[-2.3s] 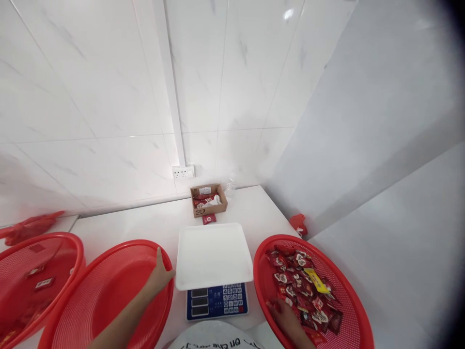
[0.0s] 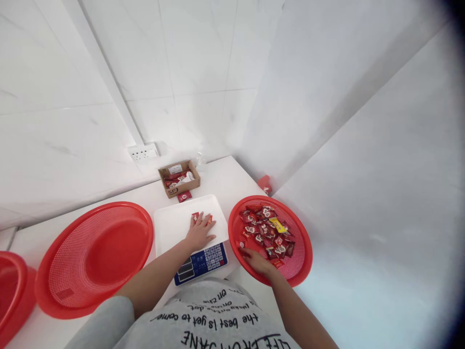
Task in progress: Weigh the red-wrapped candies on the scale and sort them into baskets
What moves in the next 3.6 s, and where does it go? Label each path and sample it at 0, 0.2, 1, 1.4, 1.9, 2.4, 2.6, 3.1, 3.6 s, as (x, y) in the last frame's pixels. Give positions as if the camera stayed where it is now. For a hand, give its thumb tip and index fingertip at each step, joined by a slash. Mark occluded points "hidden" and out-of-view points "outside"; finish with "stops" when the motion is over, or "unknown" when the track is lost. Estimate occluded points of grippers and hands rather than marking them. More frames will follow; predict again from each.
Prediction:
small orange-red candy: (209, 220) (205, 224) (196, 233) stops
red and gold candy: hidden hidden hidden (215, 234) (180, 235) (183, 228) (185, 228) (185, 227) (185, 223)
small dark red candy: (195, 216) (191, 219) (164, 231) stops
left hand: (215, 235)/(216, 221) (206, 240)/(210, 227) (184, 261)/(183, 245) (189, 263)/(188, 247) (193, 253)/(193, 234) (195, 243)/(197, 226) (196, 242)/(199, 229) (195, 241)/(199, 229) (190, 248)/(189, 231)
right hand: (242, 257)/(238, 249) (243, 257)/(239, 251) (244, 257)/(238, 250) (228, 229)/(227, 218) (243, 244)/(243, 234) unknown

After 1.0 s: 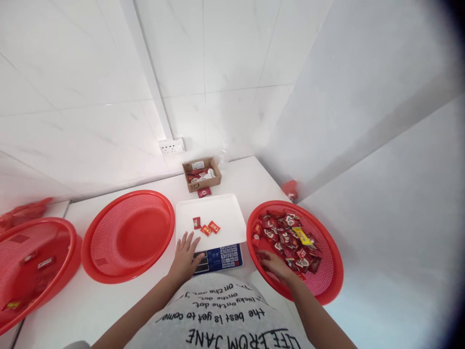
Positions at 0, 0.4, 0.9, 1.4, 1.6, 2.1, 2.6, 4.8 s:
red and gold candy: hidden (243, 234) (203, 230) (207, 223) (209, 223) (210, 222) (211, 215) (211, 215)
red candy with white circle: hidden hidden hidden hidden hidden hidden (258, 229) (221, 226)
left hand: (200, 253)/(200, 238) (204, 256)/(205, 241) (209, 247)/(211, 229) (212, 238)/(215, 222) (213, 237)/(217, 225) (212, 237)/(216, 225) (207, 242)/(207, 226) (215, 230)/(212, 215)
right hand: (261, 261)/(255, 252) (248, 230)/(246, 219) (261, 247)/(260, 237) unknown

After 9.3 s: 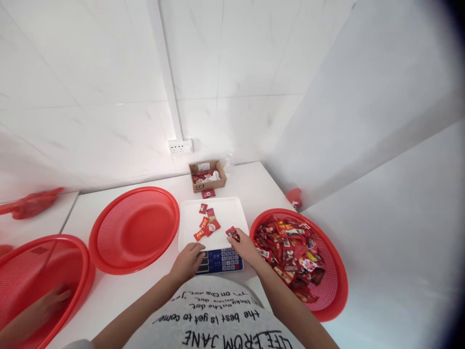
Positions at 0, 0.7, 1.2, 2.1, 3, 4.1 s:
dark red candy: hidden hidden hidden hidden (250, 246) (191, 268)
left hand: (203, 253)/(206, 249) (211, 218)/(208, 205) (217, 228)/(218, 216) (217, 224)/(216, 213) (208, 261)/(209, 246) (194, 252)/(194, 258)
right hand: (229, 237)/(228, 237) (267, 262)/(269, 253) (266, 265)/(267, 252) (268, 256)/(266, 253) (246, 251)/(248, 240) (207, 237)/(204, 225)

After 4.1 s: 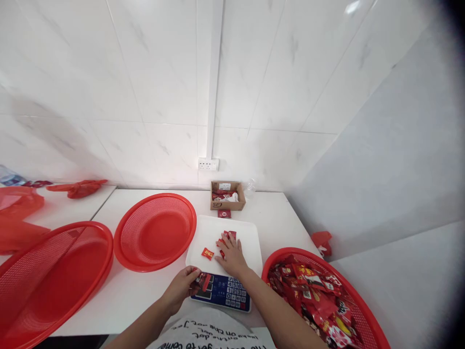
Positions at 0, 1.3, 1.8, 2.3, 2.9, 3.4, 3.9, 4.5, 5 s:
dark red candy: (196, 284) (273, 293) (273, 294) (273, 293) hidden hidden hidden hidden (274, 303)
left hand: (202, 268)/(200, 274) (234, 263)/(235, 239) (236, 250)/(235, 233) (232, 255)/(236, 241) (190, 247)/(191, 233) (124, 189)/(142, 188) (237, 255)/(235, 236) (232, 252)/(230, 237) (227, 252)/(228, 234)
right hand: (217, 257)/(216, 243) (269, 290)/(271, 283) (269, 290)/(270, 284) (269, 290)/(270, 284) (270, 297)/(269, 291) (270, 296)/(269, 290) (271, 297)/(270, 290) (270, 296)/(270, 290) (270, 302)/(268, 293)

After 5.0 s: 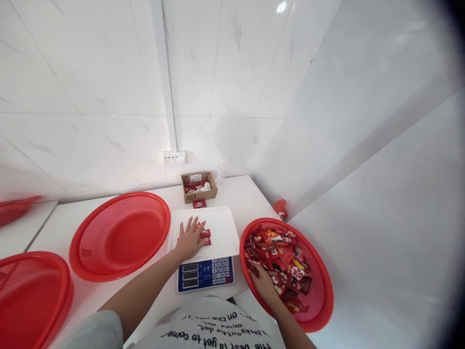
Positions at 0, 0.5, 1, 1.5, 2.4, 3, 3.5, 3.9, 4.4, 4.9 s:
small dark red candy: (201, 236) (201, 236) (201, 236) (201, 236) (201, 236) (201, 236) (218, 233) (161, 235) (110, 237) (110, 237)
dark red candy: (252, 269) (237, 258) (222, 269) hidden hidden hidden hidden hidden hidden hidden
left hand: (207, 239)/(206, 223) (229, 257)/(230, 249) (222, 266)/(216, 270) (211, 242)/(203, 223) (185, 219)/(183, 221) (190, 226)/(188, 218) (214, 239)/(220, 240) (165, 218)/(170, 215) (188, 240)/(191, 236) (195, 249)/(199, 246)
right hand: (250, 269)/(247, 262) (235, 264)/(233, 263) (223, 271)/(224, 280) (248, 268)/(255, 256) (247, 271)/(248, 262) (247, 271)/(247, 262) (247, 271)/(247, 261) (251, 266)/(246, 264) (251, 270)/(245, 261) (260, 259)/(260, 253)

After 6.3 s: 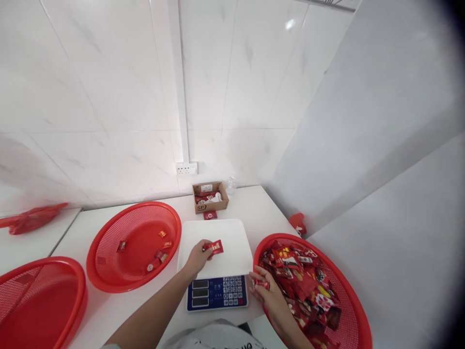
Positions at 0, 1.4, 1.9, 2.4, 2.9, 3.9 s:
dark red candy with silver label: hidden hidden (252, 258) (220, 252) (220, 252) hidden
red and white candy: hidden hidden hidden (268, 272) (227, 262) (220, 247)
left hand: (214, 247)/(214, 245) (213, 278)/(215, 274) (223, 283)/(226, 280) (217, 271)/(220, 266) (219, 270)/(224, 259) (220, 251)/(215, 237)
right hand: (255, 283)/(255, 268) (275, 284)/(273, 282) (251, 265)/(250, 257) (265, 268)/(263, 263) (255, 286)/(256, 270) (268, 298)/(266, 281)

